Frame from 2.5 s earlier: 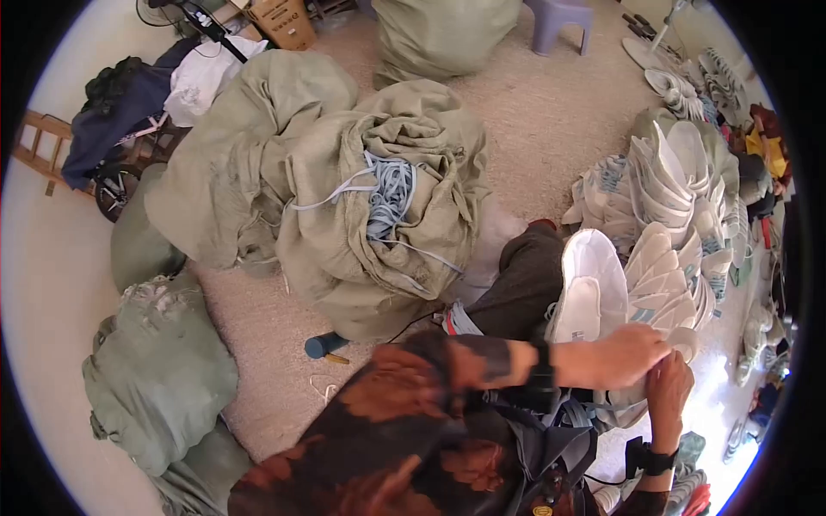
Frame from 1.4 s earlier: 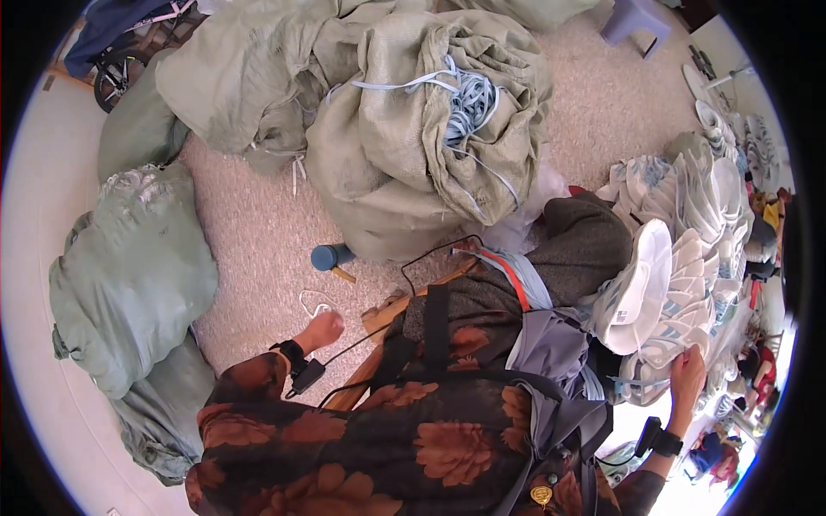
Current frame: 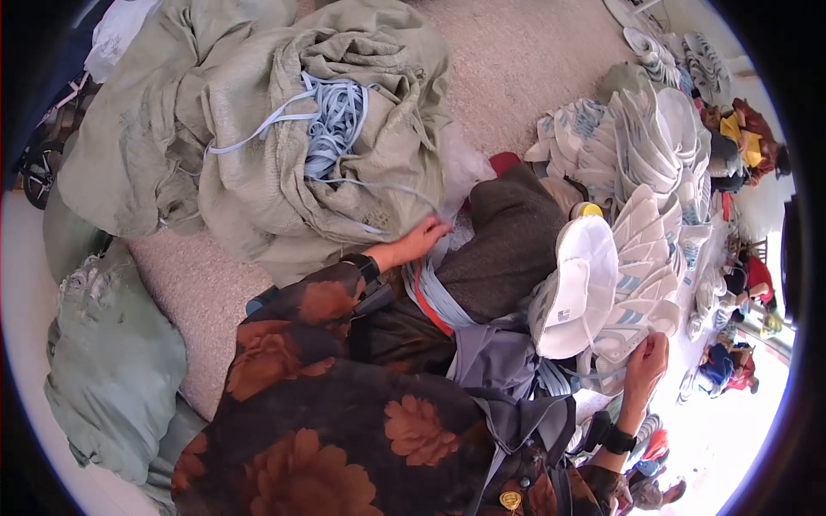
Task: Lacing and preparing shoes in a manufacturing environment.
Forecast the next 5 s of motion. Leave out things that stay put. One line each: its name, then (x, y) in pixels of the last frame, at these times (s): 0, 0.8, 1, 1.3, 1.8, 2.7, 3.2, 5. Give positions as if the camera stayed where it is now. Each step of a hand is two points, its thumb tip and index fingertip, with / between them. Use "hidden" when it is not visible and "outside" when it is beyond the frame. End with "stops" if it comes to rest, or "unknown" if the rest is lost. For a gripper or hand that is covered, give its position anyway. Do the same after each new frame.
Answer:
light blue shoelace: (400, 193) (451, 224) (442, 226) (430, 225) (554, 112) (617, 208) (652, 300) hidden
left hand: (446, 231)/(447, 232) (436, 212)/(437, 209) (426, 248)/(425, 244) (404, 242)/(404, 240) (588, 45)/(590, 41) unknown
right hand: (646, 342)/(648, 343) (646, 344)/(648, 343) (645, 347)/(647, 347) (643, 351)/(645, 350) (640, 342)/(644, 343) (704, 263)/(729, 211) (653, 268)/(647, 271) (470, 424)/(467, 425)

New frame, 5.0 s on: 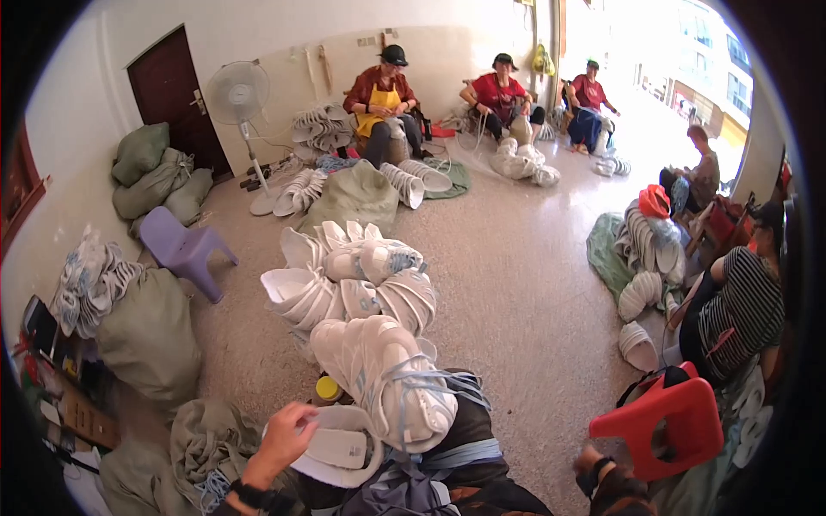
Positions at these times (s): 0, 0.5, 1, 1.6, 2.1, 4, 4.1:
stack of nested white shoe uppers: (385, 377) (385, 377) (385, 377) (384, 377) (378, 384) (363, 366) (363, 366)
light blue shoelace: (423, 384) (423, 384) (423, 384) (423, 384) (423, 384) (409, 400) (406, 400)
left hand: (315, 425)/(315, 413) (303, 427)/(303, 416) (315, 441)/(315, 432) (376, 464)/(359, 428) (357, 435)/(356, 409) (394, 379)/(387, 376) (392, 380)/(385, 377)
right hand: (579, 467)/(581, 469) (555, 211)/(567, 192) (508, 386)/(505, 386) (448, 430)/(456, 408) (418, 448)/(434, 435) (414, 444)/(427, 442) (416, 464)/(429, 461)

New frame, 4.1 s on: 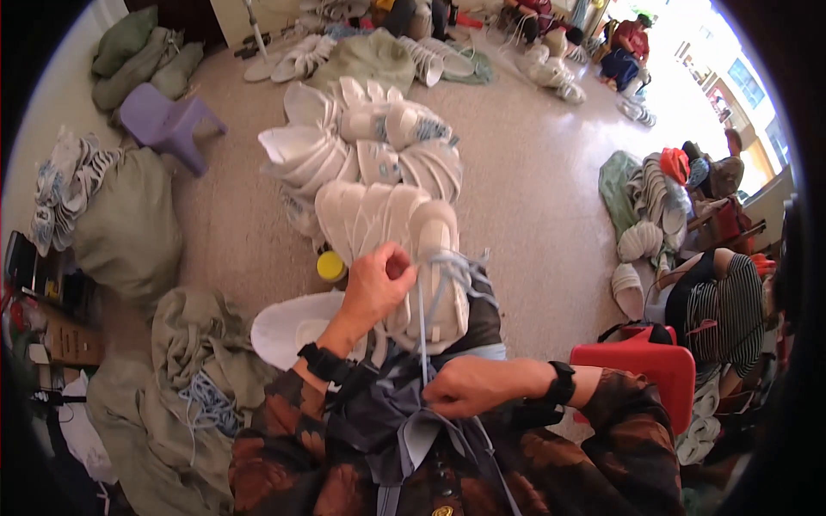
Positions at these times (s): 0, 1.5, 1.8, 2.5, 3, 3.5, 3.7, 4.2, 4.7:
stack of nested white shoe uppers: (394, 252) (394, 252) (394, 252) (398, 252) (410, 260) (395, 259) stops
light blue shoelace: (426, 294) (390, 286) (380, 286) (452, 290) (546, 331) (509, 333) (535, 336) (494, 328) (493, 308)
left hand: (416, 269)/(406, 264) (370, 307)/(380, 294) (370, 304)/(369, 283) (449, 293)/(404, 247) (454, 322)/(409, 263) (481, 350)/(489, 333) (525, 345)/(528, 295) (470, 347)/(469, 343) (466, 321)/(472, 314)
right hand: (437, 371)/(451, 368) (399, 283)/(394, 283) (390, 301)/(385, 292) (483, 312)/(475, 312) (705, 364)/(701, 341) (675, 259)/(668, 252) (672, 277)/(662, 272) (601, 222)/(593, 216) (636, 215)/(619, 189)

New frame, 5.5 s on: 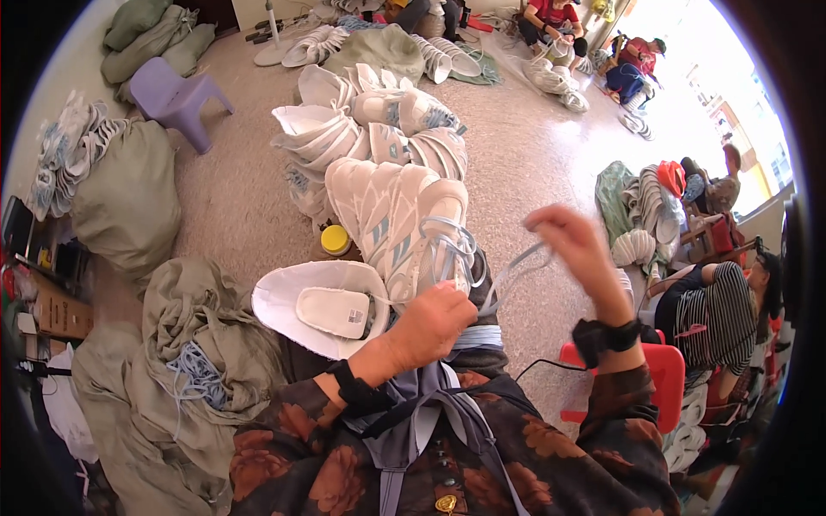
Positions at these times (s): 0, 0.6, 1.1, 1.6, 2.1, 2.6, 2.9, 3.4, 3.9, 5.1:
light blue shoelace: (490, 290) (435, 262) (444, 270) (453, 257) (451, 268) (425, 259) (425, 247) (435, 252) (437, 251) (451, 308)
left hand: (470, 319)/(470, 313) (463, 304)/(464, 295) (502, 348)/(493, 359) (473, 324)/(465, 320) (474, 324)/(468, 319) (467, 316)/(463, 310) (466, 308)/(459, 306) (456, 288)/(448, 297) (463, 302)/(453, 304) (468, 413)/(463, 439)
right hand: (547, 224)/(539, 217) (396, 216)/(391, 208) (437, 237)/(439, 233) (463, 298)/(440, 288) (525, 268)/(514, 264) (430, 232)/(430, 229) (401, 203)/(407, 202) (471, 257)/(467, 248) (463, 222)/(467, 218) (421, 198)/(429, 182)

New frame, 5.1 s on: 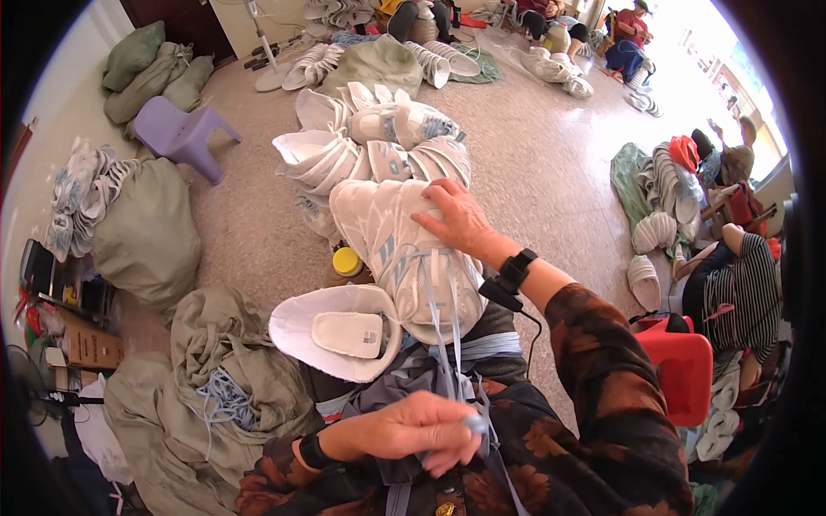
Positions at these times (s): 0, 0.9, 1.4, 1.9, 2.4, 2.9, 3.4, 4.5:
light blue shoelace: (445, 329) (439, 312) (438, 319) (434, 309) (434, 313) (435, 307) (434, 310) (467, 293)
left hand: (464, 432)/(463, 456) (452, 376)/(454, 399) (444, 371)/(448, 391) (431, 365)/(438, 383) (428, 362)/(432, 381) (431, 357)/(435, 375) (430, 357)/(437, 374) (458, 326)/(450, 338)
right hand: (421, 215)/(428, 197) (452, 250)/(455, 247) (416, 248)/(434, 243) (434, 252)/(442, 251) (431, 248)/(424, 243) (431, 240)/(426, 237) (421, 238)/(419, 232) (494, 259)/(487, 250)

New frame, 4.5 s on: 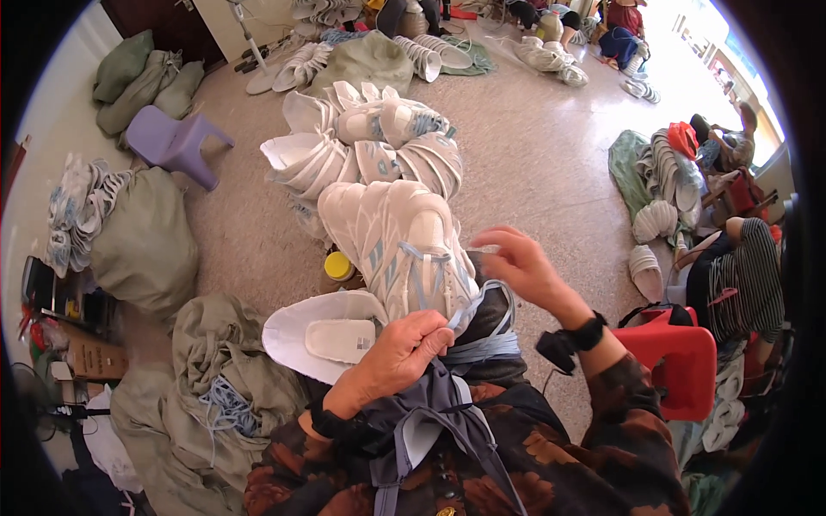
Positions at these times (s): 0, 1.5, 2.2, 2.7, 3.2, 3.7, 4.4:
stack of nested white shoe uppers: (398, 252) (399, 257) (394, 246) (384, 252) (377, 251) (375, 251) (389, 255)
light blue shoelace: (458, 297) (442, 331) (436, 320) (437, 303) (425, 288) (431, 285) (424, 300)
left hand: (447, 333)/(441, 344) (433, 370)/(432, 396) (463, 377)/(455, 374) (430, 327)/(427, 323) (432, 324)/(432, 316) (431, 326)/(431, 323) (401, 305)/(412, 323)
right hand: (485, 260)/(478, 250) (411, 203)/(422, 203) (421, 250)/(418, 247) (421, 260)/(423, 259) (430, 251)/(432, 252) (446, 244)/(445, 242) (441, 220)/(453, 211)

